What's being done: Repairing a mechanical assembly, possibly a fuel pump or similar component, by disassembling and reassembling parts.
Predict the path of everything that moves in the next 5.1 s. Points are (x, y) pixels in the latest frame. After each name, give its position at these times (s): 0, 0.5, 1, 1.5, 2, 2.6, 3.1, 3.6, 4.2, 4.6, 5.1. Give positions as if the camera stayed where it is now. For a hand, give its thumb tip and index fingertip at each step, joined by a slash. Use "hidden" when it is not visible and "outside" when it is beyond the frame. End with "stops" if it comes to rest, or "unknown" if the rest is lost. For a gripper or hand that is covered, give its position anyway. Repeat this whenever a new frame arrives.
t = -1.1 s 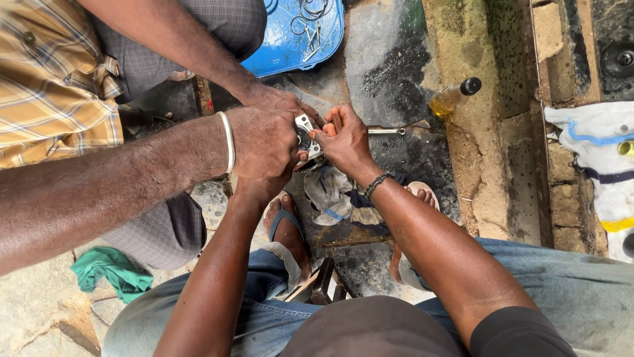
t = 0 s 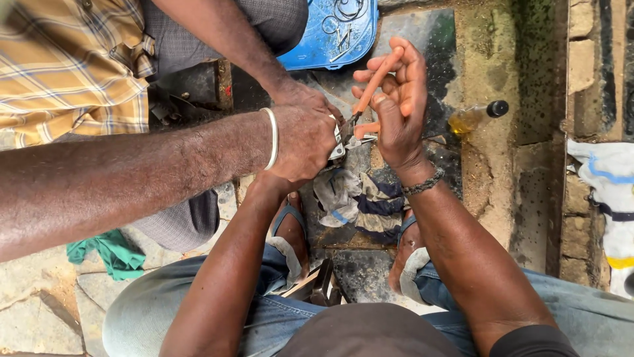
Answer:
orange-handled pliers: (371, 105) (365, 108) (365, 110) (366, 117) (359, 117) (364, 109) (352, 82) (352, 104) (356, 101) (358, 107) (358, 96)
metal pump assembly: (335, 143) (340, 143) (340, 150) hidden hidden (332, 136) (317, 127) (321, 130) (317, 126) stops
left hand: (329, 137)/(331, 133) (329, 145)/(336, 126) (330, 142)/(338, 127) (335, 143)/(342, 127) (314, 139)/(321, 112) (311, 136)/(316, 140) (306, 114)/(293, 120) (308, 115)/(298, 128) stops
right hand: (380, 96)/(398, 43) (375, 111)/(389, 53) (376, 112)/(389, 56) (362, 133)/(384, 66) (355, 132)/(395, 67) (368, 115)/(375, 66) (359, 94)/(364, 44) (356, 114)/(371, 66) (362, 104)/(377, 62) (355, 118)/(385, 70) (357, 103)/(381, 62)

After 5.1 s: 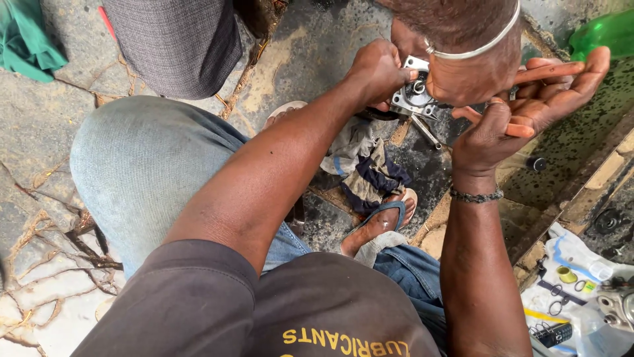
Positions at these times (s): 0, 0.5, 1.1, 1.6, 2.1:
orange-handled pliers: (515, 97) (516, 93) (510, 83) (506, 78) (498, 73)
metal pump assembly: (418, 90) (411, 90) (408, 92) (403, 92) (401, 92)
left hand: (417, 71)/(398, 74) (409, 75)/(395, 72) (401, 75)/(389, 66) (395, 76)/(383, 66) (406, 75)/(384, 66)
right hand: (500, 101)/(585, 86) (502, 98)/(562, 72) (504, 86)/(551, 59) (499, 78)/(548, 56) (484, 75)/(547, 59)

